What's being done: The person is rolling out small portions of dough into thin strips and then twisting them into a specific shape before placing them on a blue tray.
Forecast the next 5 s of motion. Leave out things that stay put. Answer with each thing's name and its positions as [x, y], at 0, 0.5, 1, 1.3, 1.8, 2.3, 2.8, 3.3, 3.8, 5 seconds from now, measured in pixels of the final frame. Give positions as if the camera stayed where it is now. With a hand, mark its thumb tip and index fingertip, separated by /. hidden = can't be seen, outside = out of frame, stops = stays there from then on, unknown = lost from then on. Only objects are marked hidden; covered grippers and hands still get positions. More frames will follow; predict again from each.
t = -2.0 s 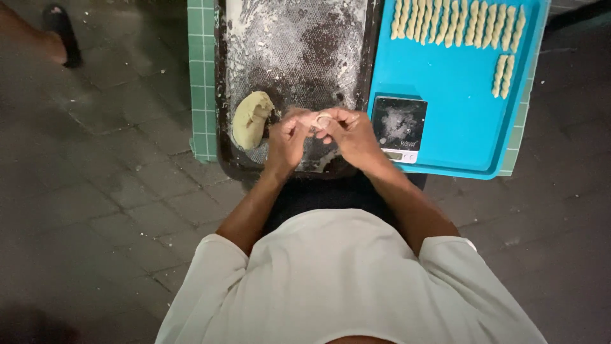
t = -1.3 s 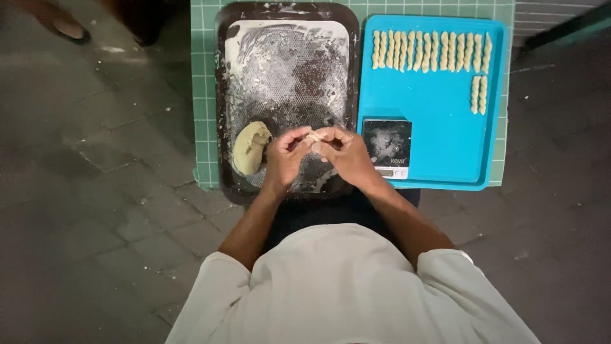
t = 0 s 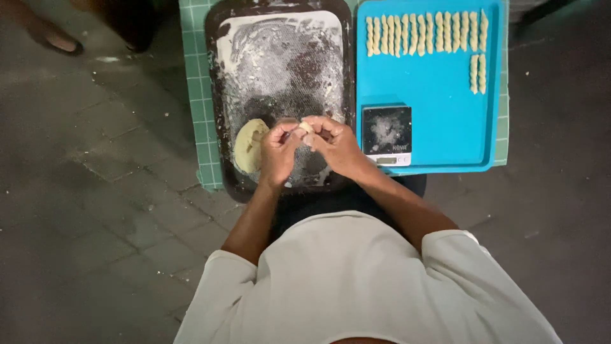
left hand: [302, 128]/[302, 127] [304, 138]/[306, 146] [296, 128]/[295, 120] [299, 132]/[308, 130] [300, 132]/[300, 123] [298, 134]/[307, 138] [301, 123]/[300, 111] [291, 127]/[288, 110] [222, 96]/[208, 78] [229, 95]/[211, 82]
right hand: [305, 136]/[305, 122] [310, 142]/[315, 111] [301, 134]/[301, 124] [303, 137]/[304, 122] [312, 122]/[309, 115] [303, 142]/[303, 125] [314, 113]/[300, 116] [300, 125]/[293, 100] [297, 136]/[291, 125] [259, 67]/[268, 38]

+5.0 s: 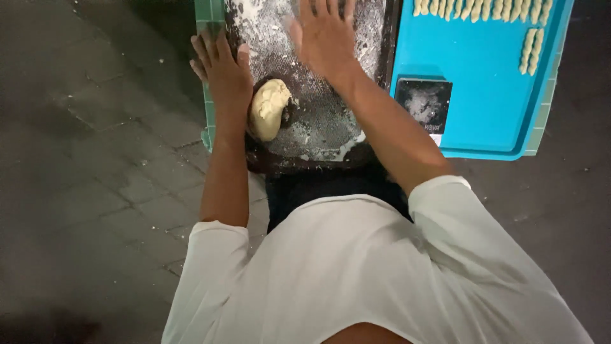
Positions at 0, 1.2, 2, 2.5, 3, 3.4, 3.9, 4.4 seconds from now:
small piece of pale dough: hidden [335, 83] [329, 68] [328, 61] [330, 64] [331, 67] [329, 58] [328, 49]
right hand: [286, 18]/outside [297, 115]/[310, 75] [293, 70]/[311, 28] [292, 104]/[311, 59] [282, 19]/outside [307, 98]/[322, 61] [285, 16]/outside [293, 8]/outside

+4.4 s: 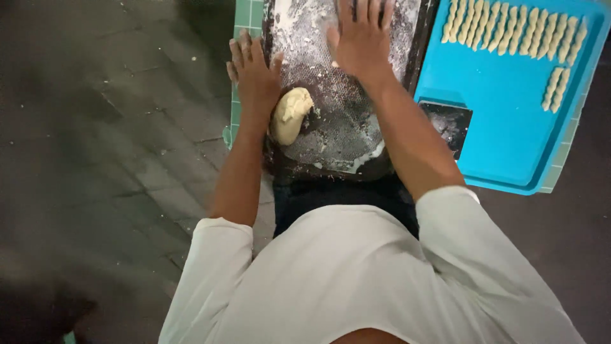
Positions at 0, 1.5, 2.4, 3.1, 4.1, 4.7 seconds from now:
small piece of pale dough: [356, 65] [354, 66] [357, 88] [358, 78] [355, 72] [352, 72]
left hand: [280, 55]/[257, 37] [278, 55]/[258, 36] [278, 54]/[257, 37] [279, 56]/[258, 37] [276, 53]/[259, 37] [264, 51]/[255, 36]
right hand: [328, 24]/outside [328, 45]/[349, 7] [319, 129]/[337, 89] [324, 108]/[349, 67] [382, 75]/[380, 71] [397, 87]/[389, 82]

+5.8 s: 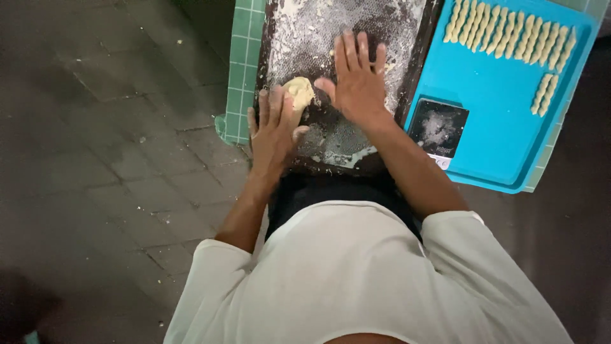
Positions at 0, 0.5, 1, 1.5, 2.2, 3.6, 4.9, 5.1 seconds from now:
small piece of pale dough: [361, 59] [361, 59] [363, 62] [356, 66] [358, 71] [358, 65] [364, 72] [364, 67]
left hand: [310, 129]/[289, 97] [256, 58]/[246, 24] [271, 43]/[257, 19] [275, 48]/[259, 21] stops
right hand: [316, 78]/[339, 37] [316, 77]/[337, 36] [311, 92]/[332, 49] [327, 99]/[354, 60] [340, 103]/[369, 65] [314, 92]/[334, 52] [315, 105]/[332, 61] [313, 100]/[333, 55]

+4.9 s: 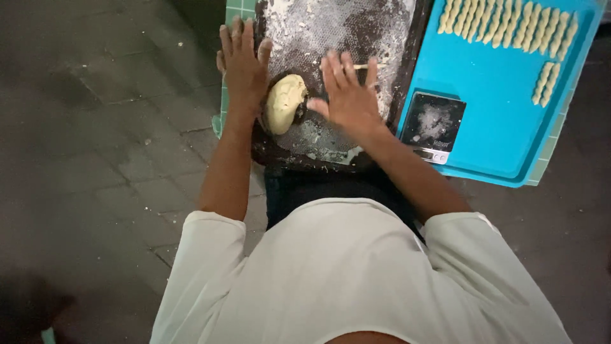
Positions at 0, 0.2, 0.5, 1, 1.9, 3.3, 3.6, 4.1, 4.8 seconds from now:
right hand: [308, 101]/[324, 57] [306, 97]/[324, 50] [305, 92]/[325, 49] [331, 107]/[356, 68] [391, 65]/[389, 65] [291, 104]/[297, 103] [330, 102]/[337, 76] [307, 110]/[327, 68] [310, 101]/[333, 56]

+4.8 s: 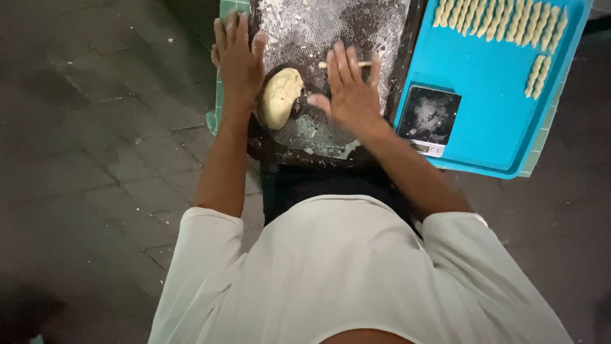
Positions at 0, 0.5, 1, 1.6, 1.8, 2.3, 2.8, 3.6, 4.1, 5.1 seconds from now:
small piece of pale dough: [348, 64] [351, 69] [351, 75] [361, 67] [367, 70] [377, 77] [374, 80] [379, 76] [379, 83] [378, 94]
left hand: [262, 37]/[245, 15] [258, 38]/[244, 15] [255, 35]/[245, 16] [273, 48]/[264, 21] [329, 73]/[328, 48] [370, 87]/[370, 77] [365, 94]/[360, 84] [367, 89]/[365, 76] [365, 92]/[362, 79] [363, 92]/[362, 82]
right hand: [308, 96]/[331, 50] [315, 113]/[333, 72] [319, 112]/[332, 78] [363, 66]/[360, 64] [378, 66]/[372, 55] [393, 69]/[385, 60] [389, 69]/[382, 64] [396, 67]/[390, 60] [397, 74]/[394, 72] [384, 102]/[384, 94]

